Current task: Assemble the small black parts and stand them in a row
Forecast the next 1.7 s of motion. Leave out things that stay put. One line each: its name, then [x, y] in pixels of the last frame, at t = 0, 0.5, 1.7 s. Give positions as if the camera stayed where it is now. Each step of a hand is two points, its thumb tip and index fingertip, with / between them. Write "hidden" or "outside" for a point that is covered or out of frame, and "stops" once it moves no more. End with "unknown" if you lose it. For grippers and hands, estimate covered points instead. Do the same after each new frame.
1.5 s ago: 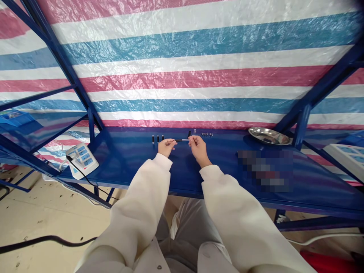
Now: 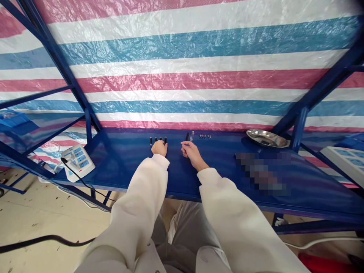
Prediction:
left hand: [167, 144]/[165, 144] [165, 145]/[166, 145] [175, 148]/[173, 153]
right hand: [181, 145]/[182, 144] [179, 145]/[182, 145] [196, 143]/[196, 142]

